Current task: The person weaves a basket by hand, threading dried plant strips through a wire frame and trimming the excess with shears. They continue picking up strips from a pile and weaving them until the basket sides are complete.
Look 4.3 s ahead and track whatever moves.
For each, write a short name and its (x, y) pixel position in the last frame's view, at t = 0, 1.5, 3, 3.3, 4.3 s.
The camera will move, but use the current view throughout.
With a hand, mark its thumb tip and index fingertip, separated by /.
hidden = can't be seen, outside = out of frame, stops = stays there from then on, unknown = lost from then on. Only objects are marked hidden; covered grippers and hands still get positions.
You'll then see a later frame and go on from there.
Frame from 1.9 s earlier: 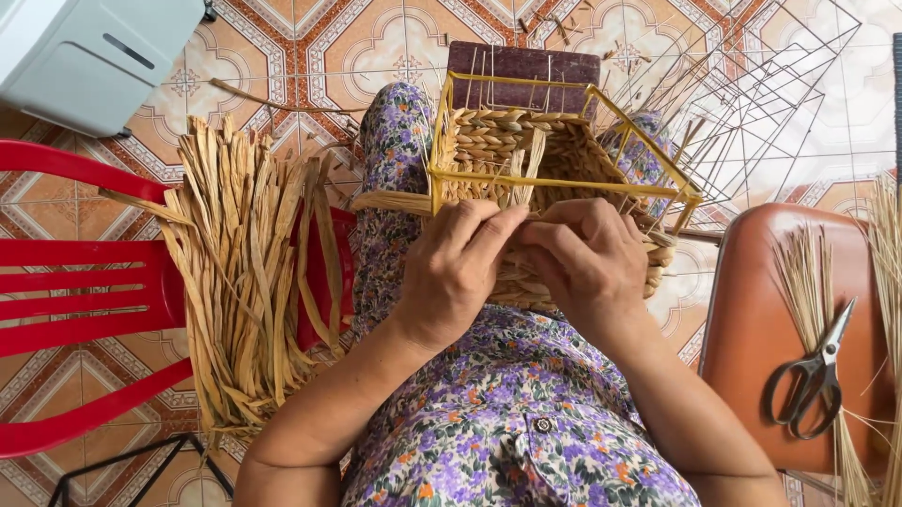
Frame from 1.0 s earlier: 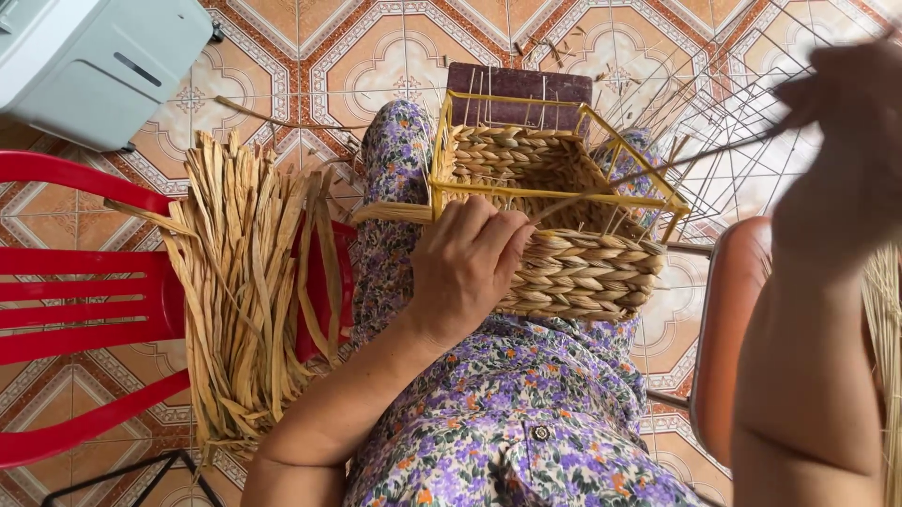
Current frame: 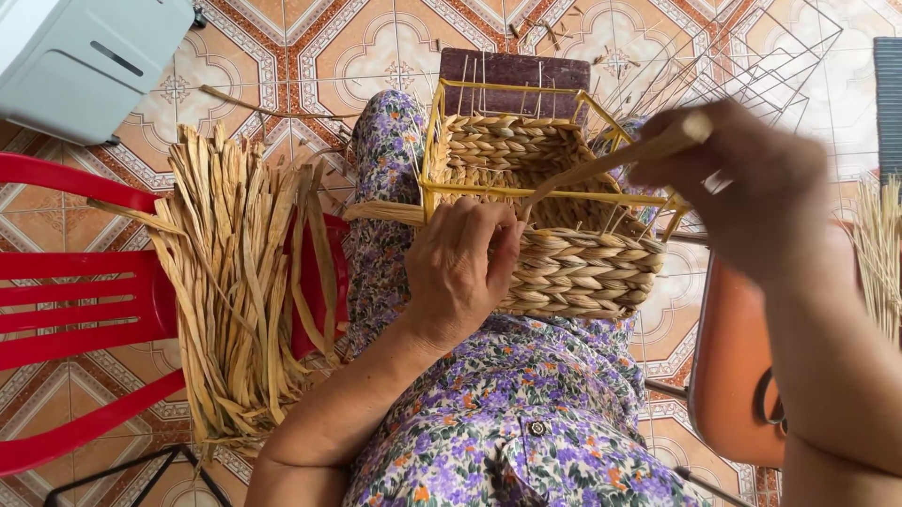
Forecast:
dried plant weaving strip: (613, 161) (537, 221) (532, 207) (526, 215) (559, 169)
left hand: (520, 221)/(505, 221) (526, 232)/(517, 225) (526, 235)/(511, 229) (528, 241)/(511, 238) (530, 238)/(520, 221)
right hand: (660, 157)/(654, 138) (559, 215)/(564, 204) (548, 219)/(562, 199) (549, 238)/(556, 222) (602, 162)/(582, 136)

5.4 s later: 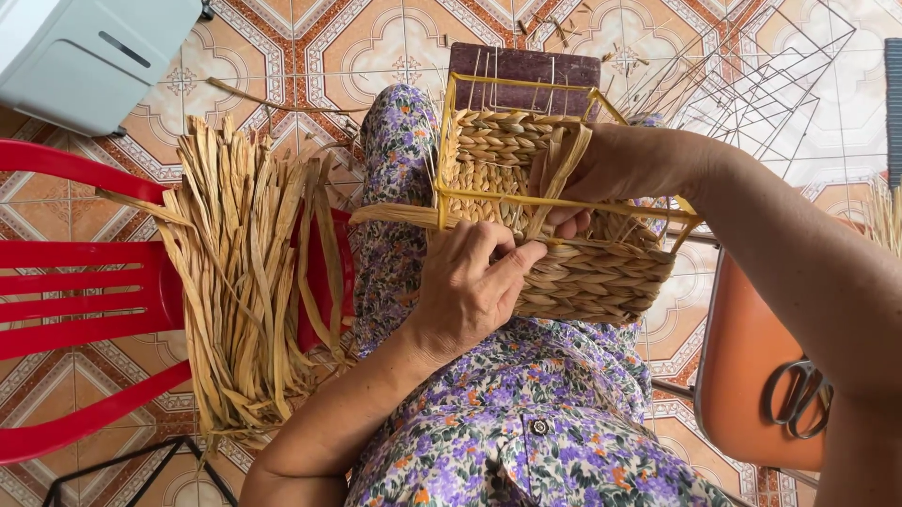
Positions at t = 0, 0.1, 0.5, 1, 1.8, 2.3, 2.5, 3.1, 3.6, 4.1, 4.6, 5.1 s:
dried plant weaving strip: (564, 166) (564, 168) (563, 171) (556, 171) (549, 190) (568, 344) (595, 324) (591, 255) (533, 218) (562, 132) (571, 149) (547, 179)
left hand: (522, 261)/(542, 247) (523, 264)/(543, 249) (524, 269)/(542, 253) (545, 260)/(533, 251) (516, 244)/(526, 220) (510, 233)/(529, 214) (509, 238)/(539, 223) (523, 235)/(538, 205) (531, 241)/(528, 227) (539, 230)/(525, 235) (546, 252)/(534, 240) (542, 260)/(545, 249)
right hand: (544, 204)/(534, 207) (543, 214)/(537, 214) (548, 235)/(538, 225) (547, 235)/(542, 232) (593, 249)/(588, 223) (615, 470)/(628, 461) (700, 470)/(689, 454) (581, 137)/(551, 125) (541, 211)/(523, 209) (567, 101)/(563, 80) (598, 93)/(594, 101) (541, 211)/(537, 215)

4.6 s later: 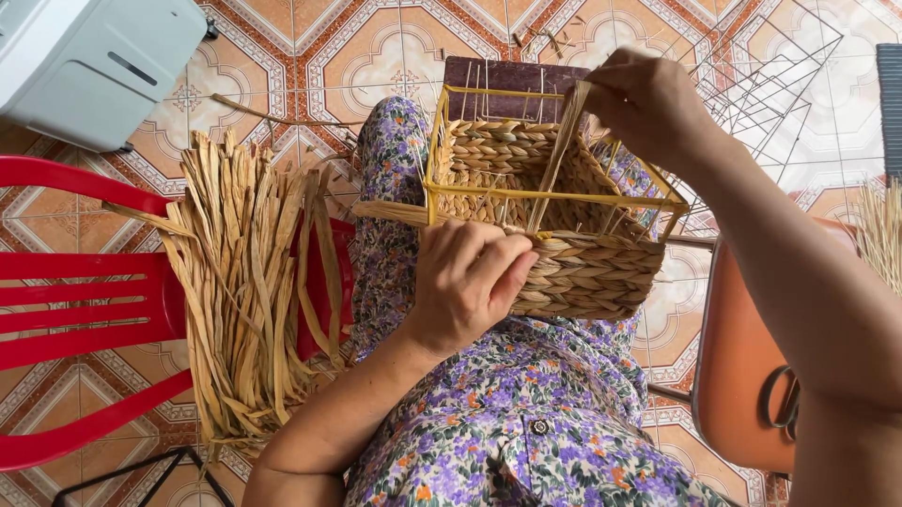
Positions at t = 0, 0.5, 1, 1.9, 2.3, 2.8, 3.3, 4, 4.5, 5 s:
dried plant weaving strip: (560, 152) (536, 182) (534, 191) (538, 231) (532, 216) (623, 242) (599, 151) (573, 203) (567, 163) (570, 194)
left hand: (535, 252)/(523, 241) (533, 260)/(535, 250) (527, 274)/(534, 260) (521, 278)/(523, 252) (517, 250)/(528, 229) (508, 247)/(537, 229) (519, 253)/(537, 222) (537, 249)/(544, 234) (524, 250)/(525, 236) (524, 263)/(542, 246)
right hand: (584, 98)/(581, 106) (531, 213)/(528, 217) (530, 235)/(526, 244) (581, 147)/(568, 134) (541, 283)/(538, 253) (781, 222)/(784, 242) (610, 101)/(585, 100) (562, 231)/(550, 230) (561, 176)/(559, 183) (596, 143)/(582, 130)

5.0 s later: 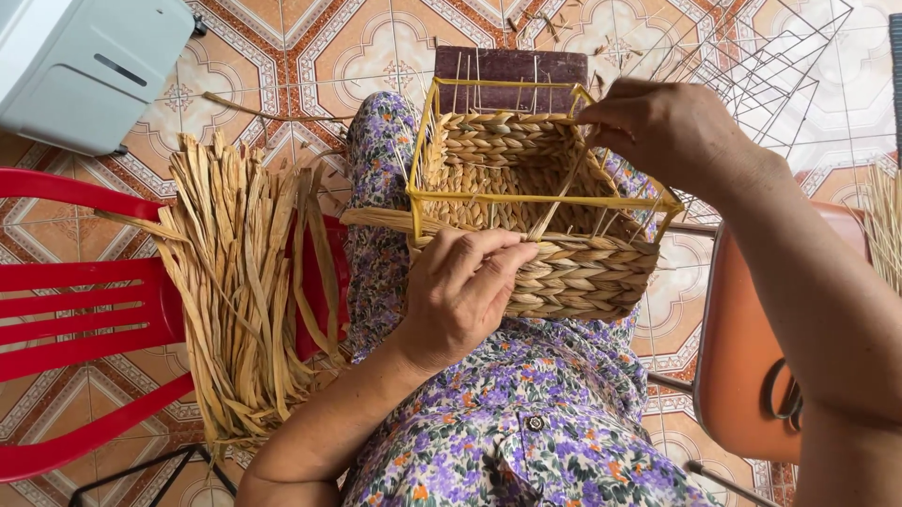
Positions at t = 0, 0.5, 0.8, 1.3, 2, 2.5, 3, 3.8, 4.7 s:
dried plant weaving strip: (564, 186) (560, 178) (546, 183) (553, 196) (570, 191) (563, 298) (596, 176) (542, 185) (564, 190)
left hand: (516, 260)/(533, 243) (533, 269)/(554, 243) (538, 273)/(553, 246) (538, 278)/(554, 259) (542, 231)/(539, 214) (540, 231)/(536, 222) (536, 261)/(554, 234) (542, 242)/(529, 233) (550, 247)/(531, 248)
right hand: (588, 132)/(573, 120) (568, 180)/(558, 179) (546, 196)/(532, 193) (554, 238)/(542, 234) (606, 249)/(613, 223) (594, 376)/(604, 368) (705, 112)/(690, 120) (538, 167)/(525, 157) (565, 184)/(549, 179)

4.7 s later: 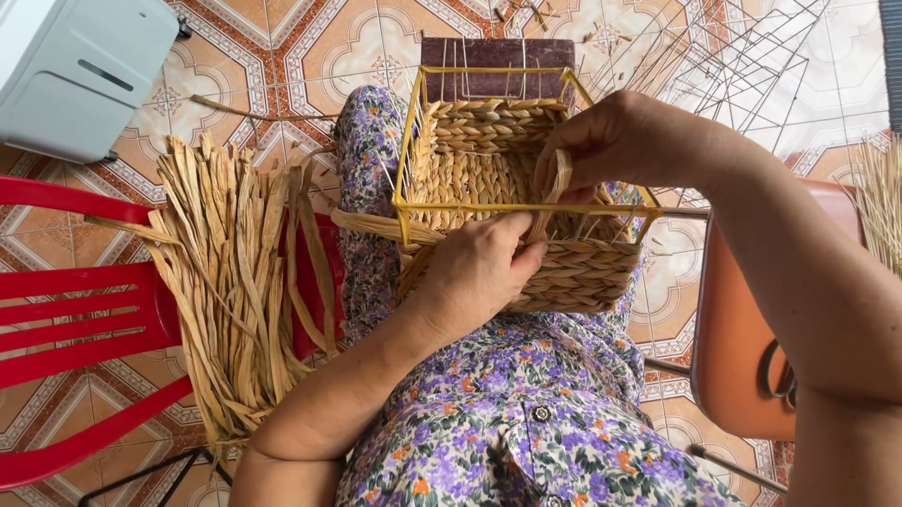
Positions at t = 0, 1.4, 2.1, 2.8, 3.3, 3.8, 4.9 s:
dried plant weaving strip: (555, 186) (552, 209) (564, 202) (596, 316) (607, 233) (551, 213) (556, 192)
left hand: (542, 245)/(524, 245) (534, 241)/(528, 233) (546, 227)/(537, 230) (540, 236)/(547, 219) (527, 263)/(561, 240) (553, 244)/(551, 228) (561, 231)/(563, 236)
right hand: (556, 181)/(539, 176) (553, 238)/(526, 231) (562, 251)/(569, 232) (574, 292)/(565, 270) (589, 225)/(588, 218) (558, 211)/(532, 197) (585, 195)/(545, 179)

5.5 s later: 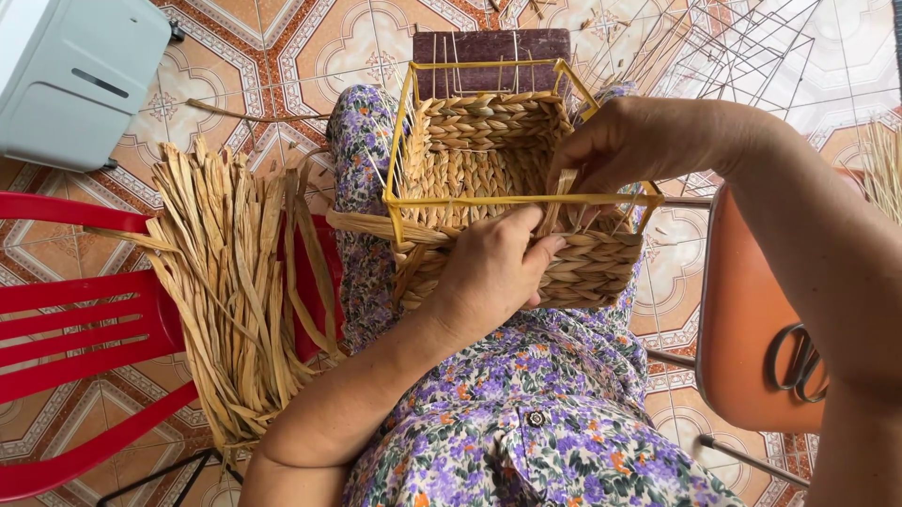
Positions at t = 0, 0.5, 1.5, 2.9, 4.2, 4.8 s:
dried plant weaving strip: (560, 194) (553, 209) (561, 199) (601, 255) (551, 191) (563, 200)
left hand: (561, 240)/(541, 246) (557, 243)/(537, 238) (546, 218)/(534, 239) (532, 242)/(553, 221) (554, 225)/(553, 231) (561, 240)/(549, 239)
right hand: (568, 202)/(551, 196) (554, 240)/(553, 220) (591, 243)/(587, 221) (580, 236)/(569, 212) (562, 163)/(528, 132) (564, 186)/(545, 183)

